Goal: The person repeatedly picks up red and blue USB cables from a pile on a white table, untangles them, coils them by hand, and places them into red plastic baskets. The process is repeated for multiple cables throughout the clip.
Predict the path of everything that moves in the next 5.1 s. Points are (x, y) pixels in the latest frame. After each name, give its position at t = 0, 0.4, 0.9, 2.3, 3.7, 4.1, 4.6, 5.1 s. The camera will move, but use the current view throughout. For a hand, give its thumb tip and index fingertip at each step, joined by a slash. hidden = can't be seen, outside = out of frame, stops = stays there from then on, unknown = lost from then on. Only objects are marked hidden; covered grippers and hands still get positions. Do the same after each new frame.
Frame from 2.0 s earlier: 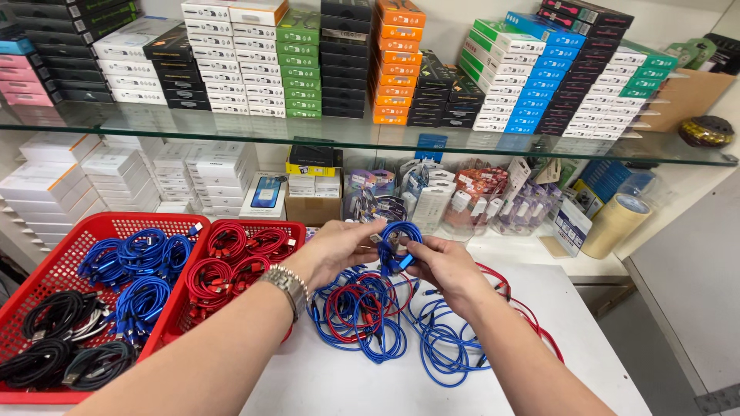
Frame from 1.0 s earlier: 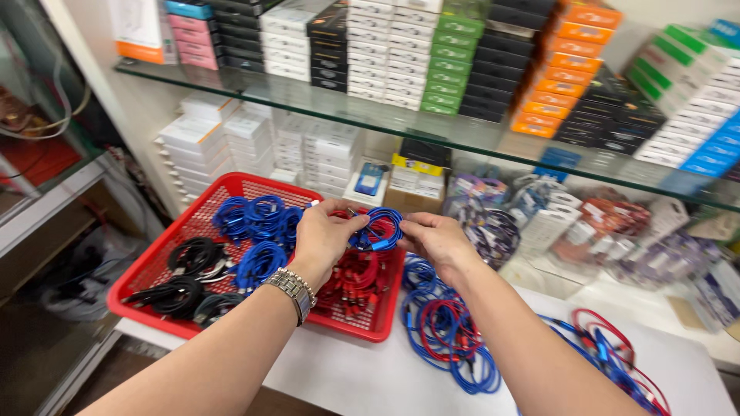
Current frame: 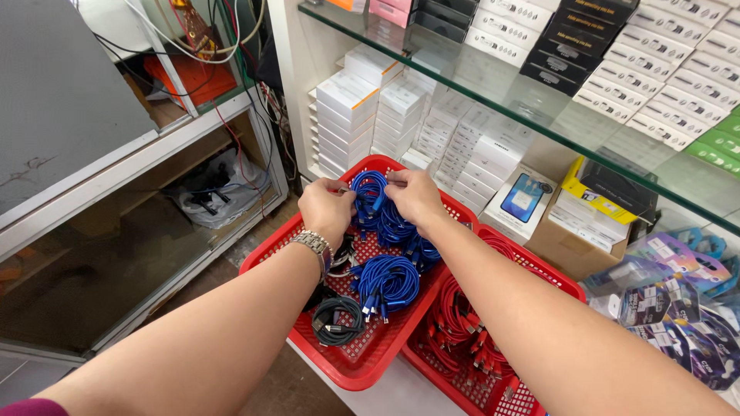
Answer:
left hand: (353, 193)/(347, 191) (363, 201)/(353, 188) (426, 217)/(425, 212) outside outside outside outside outside
right hand: (387, 189)/(387, 178) (393, 190)/(398, 181) (444, 213)/(441, 205) outside unknown

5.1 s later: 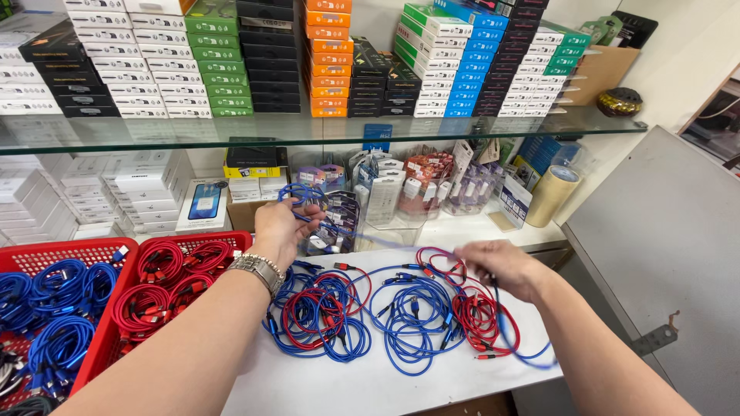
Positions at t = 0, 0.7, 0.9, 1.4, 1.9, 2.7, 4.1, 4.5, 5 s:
blue USB cable: (347, 231) (323, 220) (341, 225) (361, 229) (385, 199) (409, 255) (415, 238) (416, 207) (444, 189)
left hand: (293, 200)/(303, 197) (316, 208)/(322, 220) (325, 212)/(326, 228) (352, 218)/(353, 237) (325, 203)/(331, 214) (403, 261)/(399, 262) (384, 229)/(380, 240) (401, 205)/(399, 222) (413, 188)/(426, 194)
right hand: (455, 259)/(446, 268) (408, 213)/(398, 212) (361, 247)/(349, 232) (388, 214)/(383, 221) (453, 198)/(439, 210) (421, 255)/(414, 259) (451, 245)/(441, 255) (430, 212)/(417, 221) (473, 201)/(468, 192)

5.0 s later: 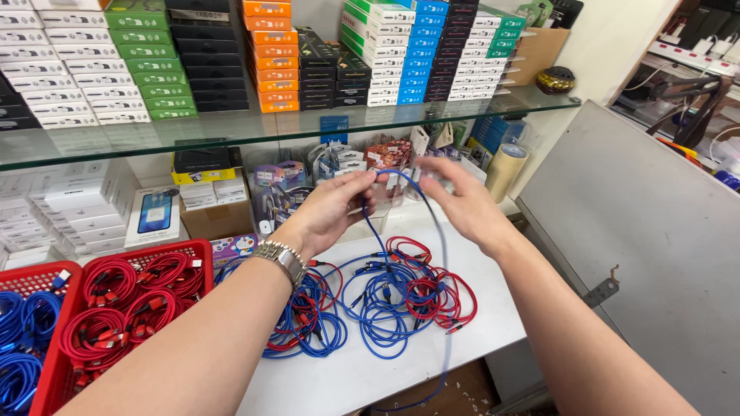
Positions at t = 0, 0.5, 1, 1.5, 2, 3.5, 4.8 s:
blue USB cable: (399, 174) (395, 210) (390, 221) (395, 206) (360, 194) (356, 234) (322, 195)
left hand: (371, 177)/(384, 182) (395, 197)/(395, 202) (382, 212)/(384, 226) (367, 207)/(369, 226) (350, 167)/(369, 185) (357, 220)/(369, 235) (307, 195)/(324, 208)
right hand: (429, 185)/(423, 176) (402, 214)/(395, 228) (408, 227)/(401, 229) (425, 210)/(415, 221) (399, 233)/(387, 240) (367, 243)/(360, 237) (384, 194)/(373, 194)

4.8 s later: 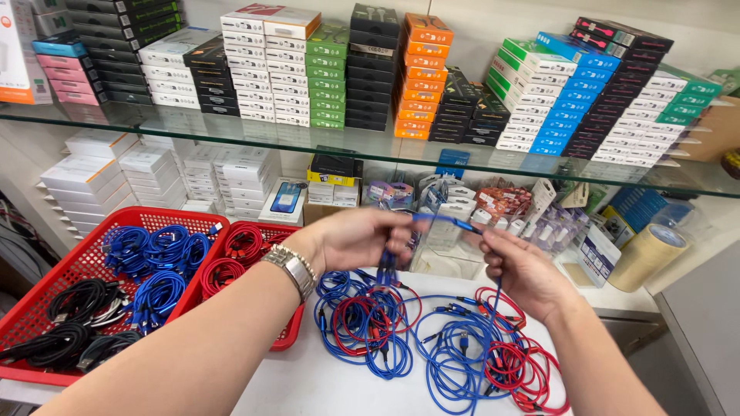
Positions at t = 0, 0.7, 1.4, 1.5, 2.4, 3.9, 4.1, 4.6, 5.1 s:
blue USB cable: (425, 220) (419, 258) (426, 250) (420, 252) (435, 238) (449, 267) (450, 232) (422, 294) (444, 288)
left hand: (412, 215)/(424, 231) (417, 243)/(428, 255) (430, 213)/(447, 224) (427, 224)/(439, 233) (438, 202)/(450, 209) (450, 227)/(450, 246) (451, 191)/(460, 206) (439, 278)/(429, 299) (443, 266)/(446, 274)
right hand: (487, 235)/(474, 232) (450, 266)/(432, 274) (409, 319)/(388, 328) (404, 314)/(383, 327) (423, 305)/(404, 313) (503, 275)/(495, 280) (462, 288)/(447, 290) (449, 287)/(443, 292) (466, 267)/(455, 272)

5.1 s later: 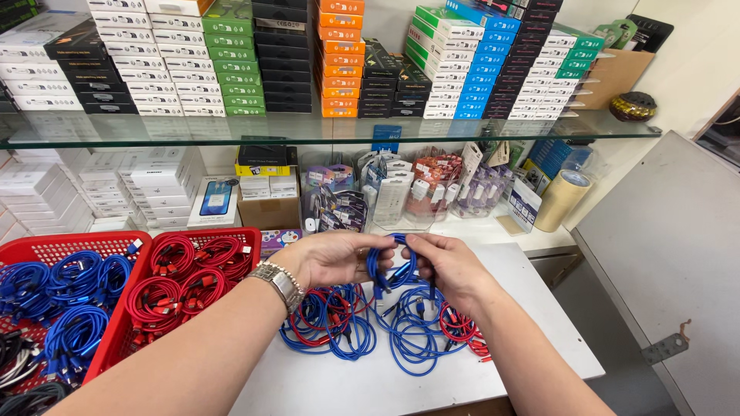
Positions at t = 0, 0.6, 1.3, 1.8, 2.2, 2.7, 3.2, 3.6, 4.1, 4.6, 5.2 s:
blue USB cable: (392, 261) (408, 242) (399, 248) (390, 248) (336, 247) (227, 245) (125, 245) (117, 260) (121, 264) stops
left hand: (388, 240)/(392, 247) (385, 239)/(396, 243) (388, 245)/(393, 247) (390, 258)/(384, 241) (323, 246)/(326, 239) (191, 243)/(198, 238) (91, 256)/(82, 258) (100, 266)/(95, 274) (71, 266)/(66, 277) (49, 327)/(51, 321) (107, 311)/(111, 319)
right hand: (410, 237)/(401, 244) (435, 241)/(421, 241) (418, 241)/(405, 238) (408, 247)/(401, 239) (354, 243)/(347, 240) (239, 238)/(235, 237) (139, 232)/(134, 222) (122, 248)/(116, 240) (127, 242)/(128, 232) (81, 304)/(72, 294) (102, 296)/(88, 291)

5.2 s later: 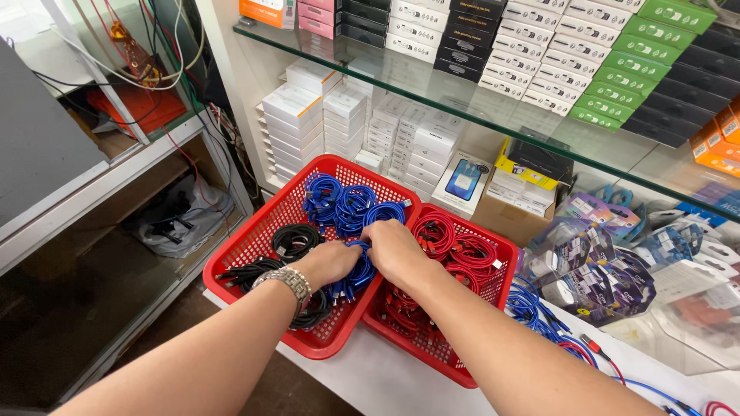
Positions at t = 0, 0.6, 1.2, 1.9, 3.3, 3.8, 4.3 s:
red USB cable: outside outside outside outside (631, 352) (719, 377) (643, 344)
left hand: (357, 255)/(352, 259) (424, 234)/(421, 231) (652, 354)/(641, 351) outside (712, 355)/(713, 354) outside (711, 336)/(713, 331)
right hand: (374, 253)/(365, 240) (429, 249)/(428, 243) (647, 380)/(631, 371) outside outside outside outside

